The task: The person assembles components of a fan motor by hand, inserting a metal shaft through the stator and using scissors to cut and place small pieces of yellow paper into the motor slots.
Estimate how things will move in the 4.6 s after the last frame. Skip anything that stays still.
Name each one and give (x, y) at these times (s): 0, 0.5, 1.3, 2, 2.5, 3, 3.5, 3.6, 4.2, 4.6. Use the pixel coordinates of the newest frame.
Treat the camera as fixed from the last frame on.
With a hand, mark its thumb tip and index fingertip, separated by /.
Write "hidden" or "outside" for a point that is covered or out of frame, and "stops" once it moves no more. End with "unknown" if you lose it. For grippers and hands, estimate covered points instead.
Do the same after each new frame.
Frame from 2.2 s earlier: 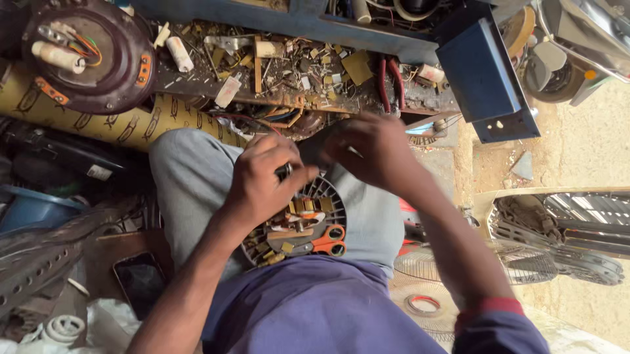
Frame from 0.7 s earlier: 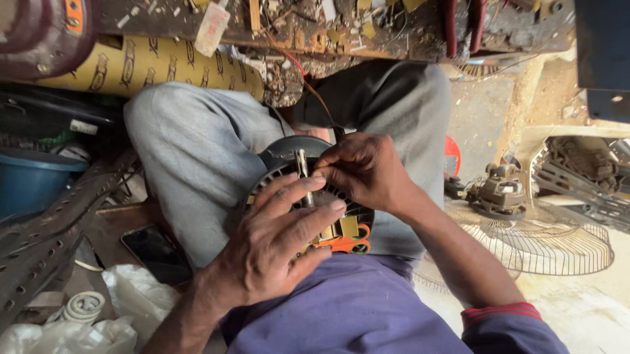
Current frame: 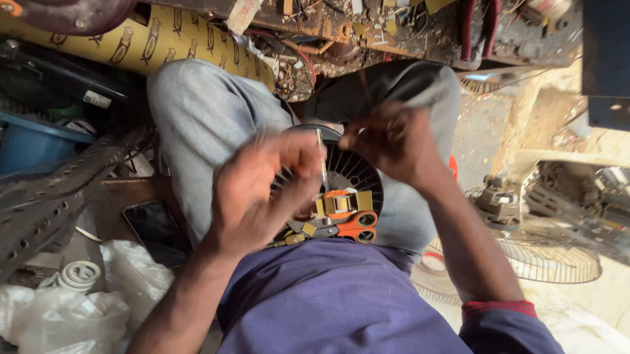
fan motor stator with metal shaft: (325, 206) (328, 208) (319, 199) (325, 198) (331, 204) (328, 193) (334, 205) (332, 209) (324, 215) (314, 207)
thin copper winding wire: (365, 90) (354, 147) (334, 246) (358, 163) (363, 173) (329, 103) (362, 131) (358, 118) (364, 209) hidden
left hand: (327, 205)/(318, 152) (316, 206)/(314, 199) (316, 150)/(315, 147) (338, 223)/(334, 207) (341, 225)/(339, 168) (342, 229)/(324, 154) (333, 223)/(330, 205) (335, 223)/(326, 202) (336, 239)/(337, 233) (341, 156)/(319, 144)
right hand: (344, 141)/(352, 135) (411, 257)/(410, 252) (346, 266)/(338, 255) (368, 151)/(370, 145) (374, 125)/(374, 129) (359, 226)/(352, 188) (364, 201)/(351, 190) (359, 197)/(355, 188) (384, 218)/(387, 204) (353, 141)/(360, 139)

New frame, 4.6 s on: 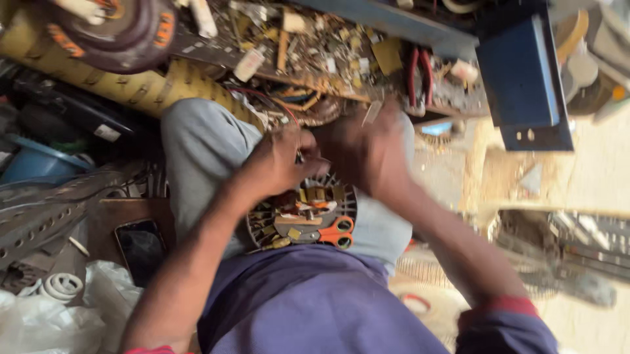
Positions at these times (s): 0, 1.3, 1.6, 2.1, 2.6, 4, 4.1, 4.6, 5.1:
thin copper winding wire: hidden hidden (338, 171) (318, 135) (305, 148) (350, 125) (348, 137) hidden hidden
left hand: (324, 153)/(307, 146) (311, 169)/(304, 160) (320, 214)/(324, 202) (314, 195)/(320, 185) (303, 190)/(305, 184) (316, 216)/(319, 206) (315, 224)/(313, 212) (309, 171)/(301, 161) (316, 168)/(312, 159)
right hand: (334, 147)/(339, 145) (322, 188)/(318, 182) (347, 180)/(347, 173) (356, 227)/(350, 220) (328, 224)/(332, 221) (356, 231)/(340, 224) (353, 194)/(351, 186) (313, 186)/(329, 164) (315, 150)/(312, 141)

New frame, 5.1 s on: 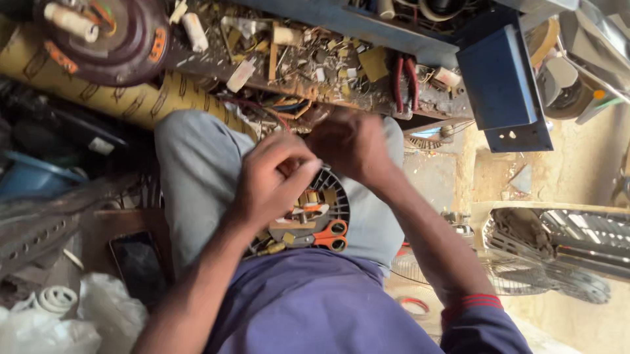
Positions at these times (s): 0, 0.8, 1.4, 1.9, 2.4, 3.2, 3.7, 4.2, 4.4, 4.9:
thin copper winding wire: hidden (307, 155) hidden hidden hidden hidden hidden (333, 177) (334, 170) (335, 150)
left hand: (313, 175)/(308, 166) (296, 185)/(297, 177) (307, 176)/(301, 162) (316, 179)/(312, 171) (317, 217)/(319, 210) (314, 164)/(306, 159) (321, 200)/(316, 193) (307, 221)/(310, 206) (312, 179)/(310, 169) (312, 222)/(309, 212)
right hand: (312, 158)/(309, 149) (317, 224)/(314, 221) (316, 193)/(312, 190) (317, 147)/(323, 148) (314, 172)/(310, 168) (318, 157)/(316, 154) (318, 159)/(313, 152) (344, 188)/(341, 182) (313, 154)/(311, 145) (341, 202)/(337, 193)

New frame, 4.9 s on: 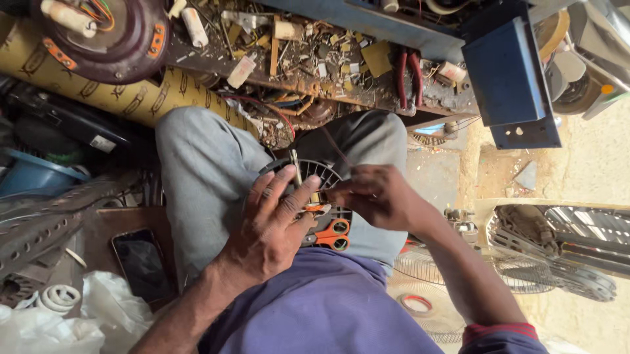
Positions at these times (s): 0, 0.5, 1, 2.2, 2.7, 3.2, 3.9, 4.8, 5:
fan motor stator with metal shaft: (307, 203) (289, 207) (300, 206) (308, 205) (302, 203) (296, 208) (292, 209) (303, 195) (307, 204)
thin copper winding wire: (336, 148) (307, 150) hidden hidden (345, 136) hidden hidden hidden hidden
left hand: (312, 223)/(309, 212) (299, 180)/(291, 173) (312, 179)/(303, 170) (307, 204)/(305, 200) (310, 229)/(312, 222) (306, 168)/(294, 163) (314, 164)/(305, 159) (306, 212)/(305, 204) (309, 211)/(309, 197)
right hand: (342, 201)/(338, 192) (317, 202)/(314, 194) (308, 156)/(307, 149) (312, 160)/(311, 154) (348, 220)/(339, 214) (309, 154)/(310, 146) (313, 155)/(316, 150) (350, 222)/(342, 220) (310, 169)/(310, 161)

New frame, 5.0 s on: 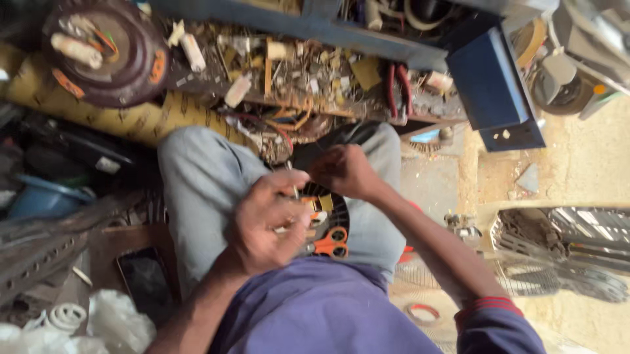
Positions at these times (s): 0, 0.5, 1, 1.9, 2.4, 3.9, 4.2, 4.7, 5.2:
fan motor stator with metal shaft: (307, 208) (297, 206) (300, 206) (290, 211) (297, 212) (295, 209) (301, 210) (299, 207) (295, 210)
thin copper winding wire: hidden (343, 211) (331, 189) (312, 155) hidden (304, 155) (305, 172) (306, 200) (308, 227)
left hand: (309, 216)/(309, 202) (311, 239)/(319, 221) (302, 227)/(303, 218) (300, 193)/(300, 185) (307, 179)/(296, 175) (296, 197)/(298, 190) (302, 230)/(301, 223) (300, 210)/(299, 189) (295, 202)/(297, 196)
right hand: (311, 177)/(310, 169) (353, 218)/(349, 213) (307, 173)/(307, 168) (314, 216)/(306, 211) (311, 163)/(309, 155) (322, 241)/(315, 233) (316, 181)/(312, 175) (348, 221)/(339, 215) (330, 246)/(321, 241)

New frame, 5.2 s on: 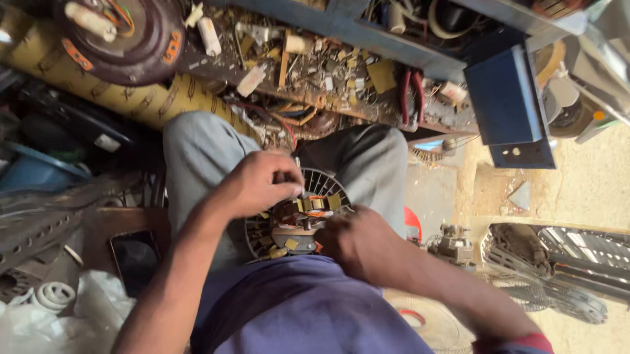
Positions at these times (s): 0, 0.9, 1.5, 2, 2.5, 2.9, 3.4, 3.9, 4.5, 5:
thin copper winding wire: (313, 228) (346, 150) (349, 164) (352, 175) (356, 165) (359, 158) (362, 149) (364, 141) (334, 194) (310, 237)
left hand: (302, 202)/(304, 196) (315, 237)/(321, 218) (284, 200)/(285, 196) (298, 235)/(304, 227) (299, 234)/(298, 226) (312, 238)/(314, 227) (308, 206)/(306, 200) (322, 239)/(321, 225) (309, 214)/(311, 191) (301, 207)/(304, 201)
right hand: (334, 248)/(326, 243) (345, 212)/(342, 203) (328, 249)/(336, 246) (342, 224)/(335, 217) (343, 221)/(336, 217) (350, 209)/(338, 207) (320, 162)/(322, 165) (353, 208)/(359, 205) (351, 235)/(350, 228) (326, 255)/(335, 252)

